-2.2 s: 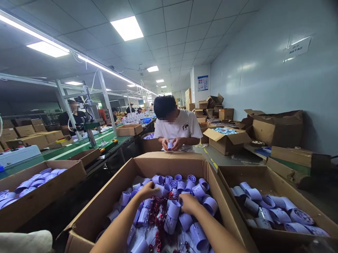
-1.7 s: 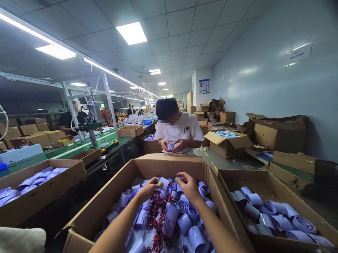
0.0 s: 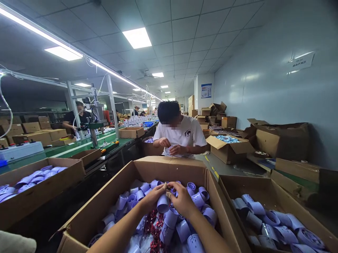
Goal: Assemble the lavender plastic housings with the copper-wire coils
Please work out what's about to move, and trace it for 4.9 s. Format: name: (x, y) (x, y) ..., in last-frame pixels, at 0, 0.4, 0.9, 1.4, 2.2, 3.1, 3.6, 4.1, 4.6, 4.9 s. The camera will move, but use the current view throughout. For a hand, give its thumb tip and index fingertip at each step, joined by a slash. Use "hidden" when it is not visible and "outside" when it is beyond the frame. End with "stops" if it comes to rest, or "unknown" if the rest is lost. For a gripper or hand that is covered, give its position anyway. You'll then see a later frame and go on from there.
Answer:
lavender plastic housing: (164, 202) (165, 204) (164, 188) (180, 193) (166, 185) (160, 181) (163, 184) (166, 188) (167, 191) (167, 193)
copper-wire coil: (167, 186) (169, 185) (178, 181) (186, 176) (180, 184) (171, 188) (174, 182) (170, 186) (168, 189) (169, 192)
left hand: (167, 185)/(171, 187) (169, 184)/(174, 193) (160, 173)/(167, 180) (181, 203)/(182, 186) (171, 195)/(170, 179) (159, 190)/(164, 176) (161, 193)/(168, 179) (166, 194)/(171, 182) (165, 199)/(171, 185) (167, 200)/(172, 188)
right hand: (169, 191)/(168, 187) (172, 191)/(165, 187) (176, 178)/(174, 178) (186, 174)/(186, 173) (183, 181)/(180, 177) (172, 186)/(169, 185) (173, 180)/(173, 179) (169, 187)/(168, 185) (169, 191)/(165, 190) (171, 194)/(164, 193)

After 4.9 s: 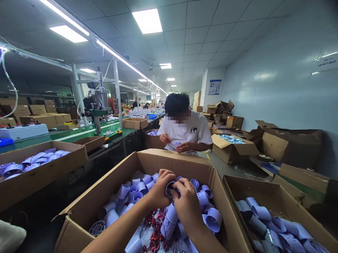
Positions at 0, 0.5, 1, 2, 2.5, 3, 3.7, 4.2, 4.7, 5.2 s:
lavender plastic housing: hidden hidden hidden hidden hidden hidden (155, 185) (163, 198) (164, 191) (162, 187)
copper-wire coil: hidden hidden hidden hidden hidden hidden (172, 191) (175, 187) (173, 181) (180, 181)
left hand: (170, 196)/(177, 184) (168, 198)/(175, 186) (168, 200)/(175, 188) (167, 197)/(174, 182) (159, 191)/(158, 185) unknown
right hand: (175, 190)/(168, 188) (175, 191)/(165, 189) (172, 190)/(173, 178) (172, 189)/(175, 182) (181, 182)/(179, 186) (160, 219)/(160, 216) (170, 186)/(169, 195) (173, 179)/(171, 187) (170, 184)/(169, 184) (180, 180)/(181, 180)

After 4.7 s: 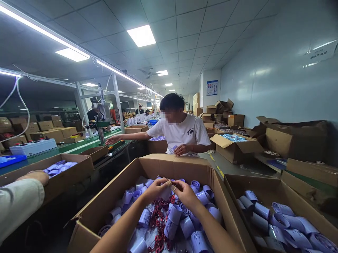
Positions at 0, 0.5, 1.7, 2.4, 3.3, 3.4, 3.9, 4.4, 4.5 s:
lavender plastic housing: (165, 193) (163, 189) (163, 180) (164, 181) (173, 186) stops
left hand: (171, 182)/(173, 187) (165, 179)/(168, 179) (170, 185)/(168, 173) (172, 189)/(171, 175) (174, 194)/(176, 182) stops
right hand: (169, 185)/(170, 186) (179, 180)/(180, 181) (175, 185)/(172, 182) (174, 191)/(167, 188) (175, 189)/(169, 187) (175, 188)/(169, 189) (175, 186)/(168, 183) (174, 189)/(169, 189) (174, 189)/(169, 190)

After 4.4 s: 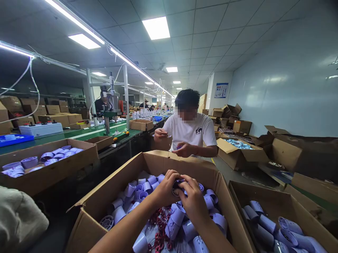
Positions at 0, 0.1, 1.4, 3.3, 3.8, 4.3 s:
lavender plastic housing: (178, 188) (178, 187) (180, 195) hidden hidden hidden
left hand: (180, 195)/(182, 182) (180, 195)/(182, 182) (182, 204)/(187, 191) unknown
right hand: (180, 189)/(175, 189) (180, 189)/(174, 189) (186, 194)/(182, 188) (210, 170)/(205, 176) (175, 223)/(175, 212) (164, 244)/(161, 237)

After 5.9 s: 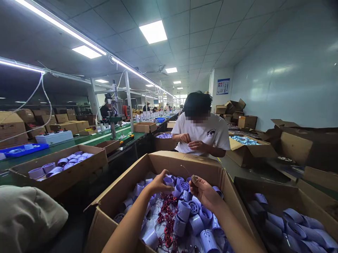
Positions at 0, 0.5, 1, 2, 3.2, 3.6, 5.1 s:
lavender plastic housing: (168, 183) (170, 175) (172, 176) (173, 175) (181, 182) (187, 188) hidden
copper-wire coil: (192, 180) (184, 187) (183, 188) (181, 188) (182, 180) (188, 187) hidden
left hand: (173, 190)/(170, 178) (173, 181)/(173, 170) (177, 181)/(176, 171) (180, 181)/(175, 169) (186, 184)/(184, 175) (191, 192)/(190, 185) unknown
right hand: (192, 178)/(191, 181) (185, 185)/(185, 185) (182, 187)/(183, 187) (179, 188)/(182, 188) (184, 182)/(181, 184) (188, 188)/(184, 177) (183, 201)/(185, 204)

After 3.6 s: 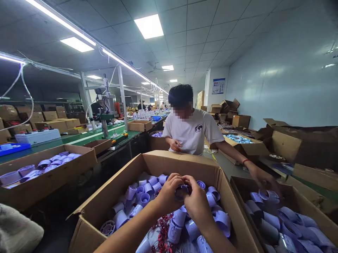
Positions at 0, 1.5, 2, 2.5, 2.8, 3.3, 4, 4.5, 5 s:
lavender plastic housing: hidden hidden hidden hidden (165, 190) (177, 206) (174, 185) (168, 176) (170, 180)
copper-wire coil: hidden hidden hidden (177, 188) (192, 177) (197, 172) (194, 175) (195, 178) (184, 192)
right hand: (183, 192)/(179, 180) (178, 204)/(179, 207) outside/(162, 250) (177, 180)/(172, 190) (195, 171)/(190, 175) (199, 167)/(196, 165) (197, 172)/(192, 175) (197, 176)/(192, 175) (185, 191)/(181, 189)

